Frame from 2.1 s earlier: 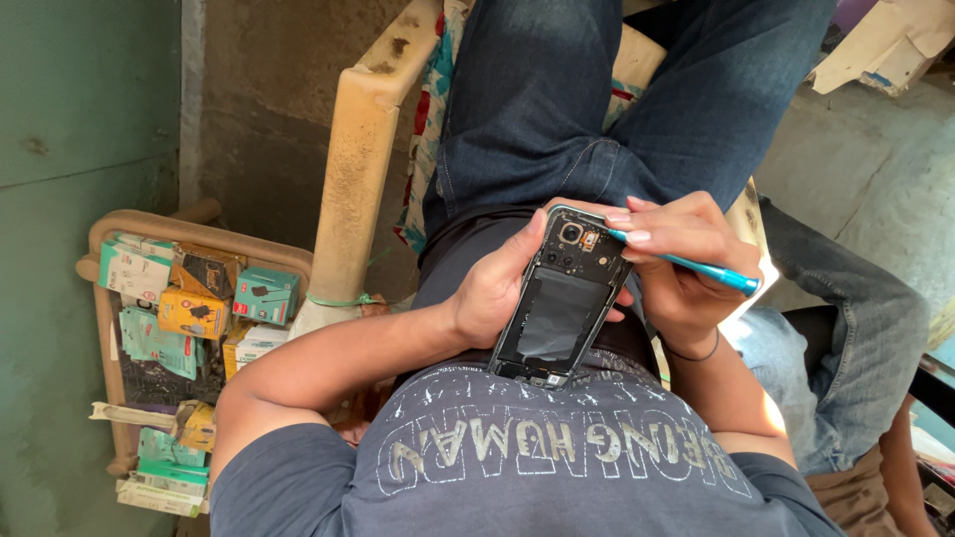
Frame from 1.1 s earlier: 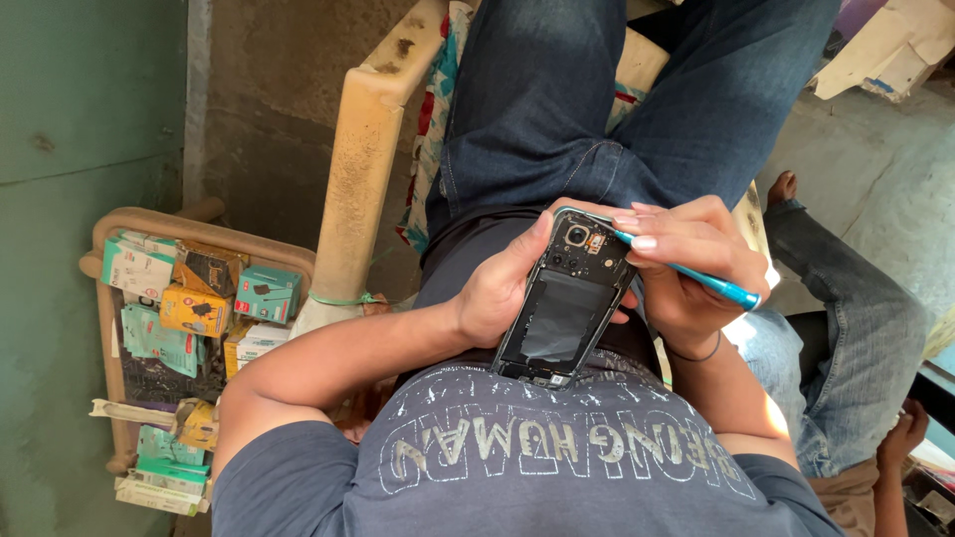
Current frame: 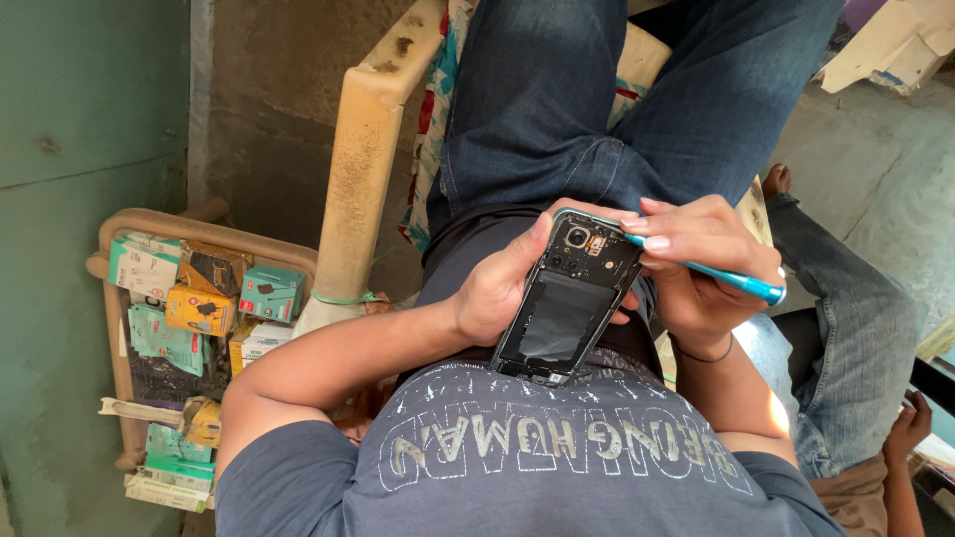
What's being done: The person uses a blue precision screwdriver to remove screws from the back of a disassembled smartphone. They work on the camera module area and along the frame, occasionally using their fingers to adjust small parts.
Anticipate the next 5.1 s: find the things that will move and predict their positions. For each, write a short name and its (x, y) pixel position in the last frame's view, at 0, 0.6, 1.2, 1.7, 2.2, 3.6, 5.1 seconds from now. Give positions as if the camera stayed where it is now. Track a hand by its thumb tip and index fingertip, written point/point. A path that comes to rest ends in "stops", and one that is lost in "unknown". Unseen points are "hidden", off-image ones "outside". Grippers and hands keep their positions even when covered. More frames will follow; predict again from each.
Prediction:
disassembled black smartphone: (567, 298) (564, 296) (569, 298) (562, 296) (568, 291) (566, 292) (544, 290)
blue precision screwdriver: (698, 267) (676, 260) (699, 261) (667, 249) (715, 222) (777, 188) (641, 210)
left hand: (539, 211)/(615, 225) (539, 209)/(610, 225) (539, 211)/(616, 225) (535, 207)/(607, 219) (537, 197)/(620, 213) (551, 213)/(552, 215) (548, 224)/(526, 217)
right hand: (641, 236)/(658, 237) (617, 231)/(636, 229) (642, 241)/(662, 234) (613, 229)/(630, 222) (678, 225)/(685, 211) (751, 187)/(724, 187) (593, 228)/(593, 224)

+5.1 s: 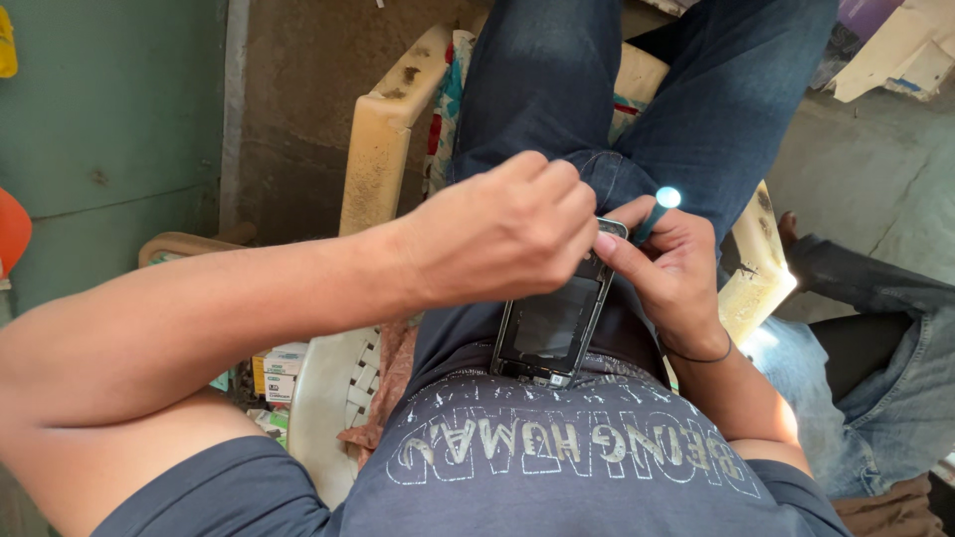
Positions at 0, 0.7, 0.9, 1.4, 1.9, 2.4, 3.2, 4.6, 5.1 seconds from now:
left hand: (554, 236)/(533, 230) (508, 147)/(495, 150) (444, 52)/(425, 64) (529, 189)/(535, 178) (558, 214)/(549, 218) (562, 197)/(548, 219) (575, 212)/(539, 217) unknown

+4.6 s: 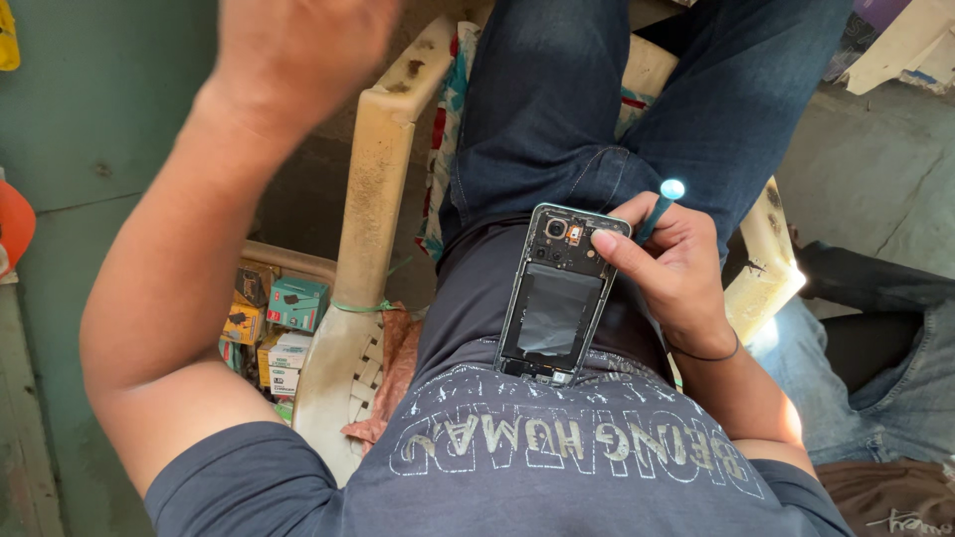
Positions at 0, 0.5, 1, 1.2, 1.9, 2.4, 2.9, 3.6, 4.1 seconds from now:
blue precision screwdriver: (654, 215) (664, 217) (661, 223) (660, 222) (814, 303) (693, 282) (708, 281) (714, 270) (730, 261)
right hand: (600, 237)/(602, 238) (607, 240)/(609, 240) (606, 245)/(607, 246) (606, 247)/(607, 247) (786, 304)/(726, 259) (647, 255)/(667, 246) (667, 269)/(680, 253) (662, 255)/(677, 240) (696, 255)/(701, 240)

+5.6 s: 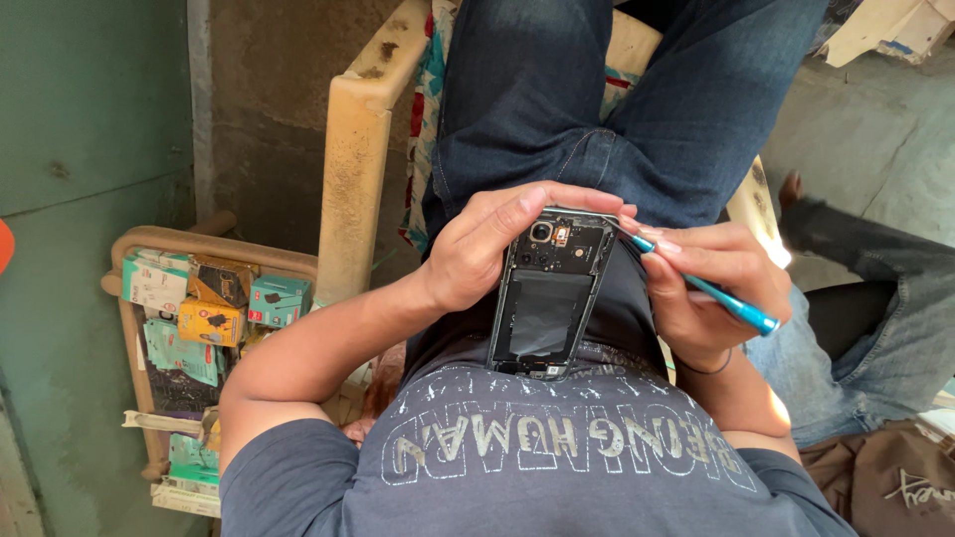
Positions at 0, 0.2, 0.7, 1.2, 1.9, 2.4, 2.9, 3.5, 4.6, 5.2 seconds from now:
blue precision screwdriver: (697, 282) (678, 272) (667, 307) (644, 276) (642, 273) (664, 281) (664, 265) (670, 267) (674, 255) (679, 246)
left hand: (536, 188)/(610, 205) (538, 189)/(610, 202) (536, 191)/(608, 205) (532, 185)/(602, 195) stops
right hand: (644, 249)/(668, 246) (623, 242)/(647, 234) (619, 260)/(639, 256) (595, 249)/(614, 237) (595, 245)/(613, 234) (615, 243)/(638, 242) (615, 235)/(632, 229) (618, 235)/(636, 231) (625, 230)/(640, 228) (633, 226)/(646, 224)

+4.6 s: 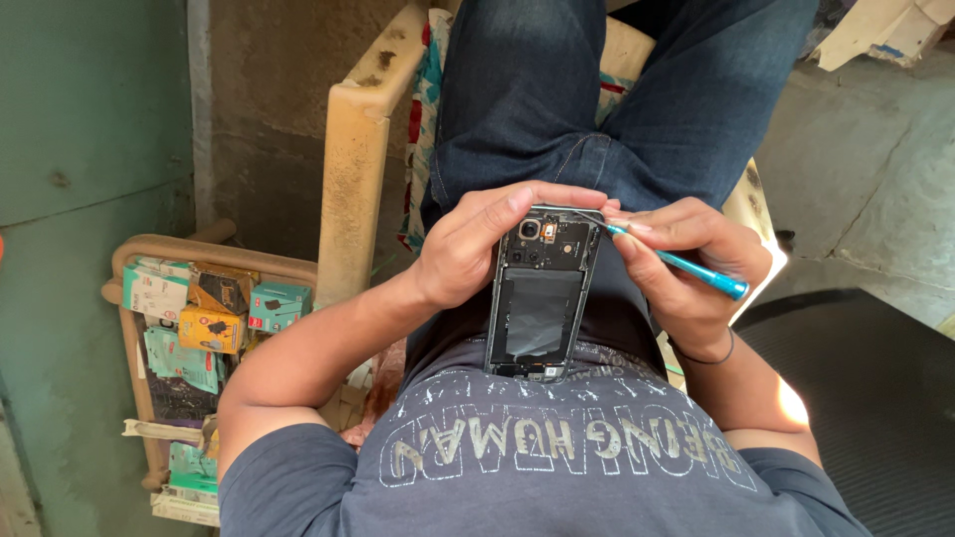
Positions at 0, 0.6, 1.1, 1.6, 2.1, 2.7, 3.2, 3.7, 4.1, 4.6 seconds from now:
blue precision screwdriver: (671, 260) (677, 251) (675, 252) (675, 246) (678, 229) (675, 220) (673, 231) (669, 191) (617, 235) (619, 232)
left hand: (523, 188)/(592, 198) (523, 187)/(593, 199) (523, 190)/(592, 200) (521, 193)/(589, 199) (526, 194)/(593, 201) (536, 201)/(582, 204) (566, 230)/(567, 225) (538, 196)/(560, 199) (463, 150)/(482, 165) (502, 175)/(482, 167)
right hand: (623, 234)/(638, 232) (631, 230)/(644, 229) (624, 235)/(639, 236) (627, 229)/(641, 229) (625, 224)/(638, 220) (643, 223)/(652, 213) (654, 234)/(652, 222) (645, 202)/(623, 218) (561, 257)/(547, 228) (561, 260)/(547, 230)

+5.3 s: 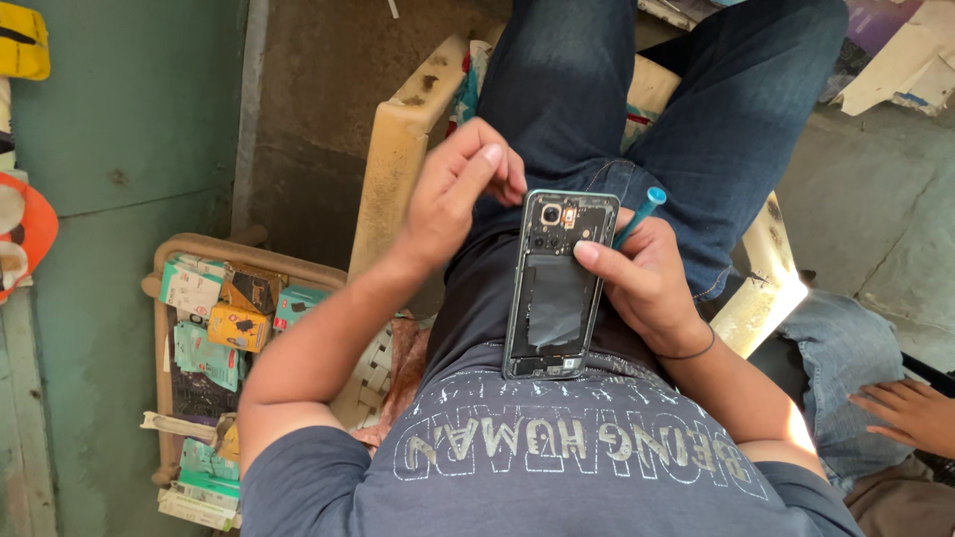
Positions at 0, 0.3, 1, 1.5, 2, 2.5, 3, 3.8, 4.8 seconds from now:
disassembled black smartphone: (560, 286) (558, 283) (535, 314) (540, 316) (541, 318) (542, 323) (542, 325) (545, 314) (545, 315)
blue precision screwdriver: (637, 219) (636, 212) (805, 241) (665, 236) (664, 229) (667, 203) (658, 195) (689, 185) (679, 195)
left hand: (499, 144)/(511, 169) (489, 200)/(561, 165) (518, 219)/(587, 207) (517, 216)/(585, 214) (518, 217)/(598, 212) (529, 221)/(601, 223) (529, 224)/(605, 218) (530, 211)/(612, 209) (536, 217)/(615, 211)
right hand: (581, 249)/(564, 226) (588, 241)/(568, 225) (805, 241)/(726, 217) (617, 228)/(619, 205) (619, 216)/(619, 204) (620, 200)/(617, 202) (612, 207)/(610, 202) (656, 187)/(643, 190) (634, 202)/(631, 208)

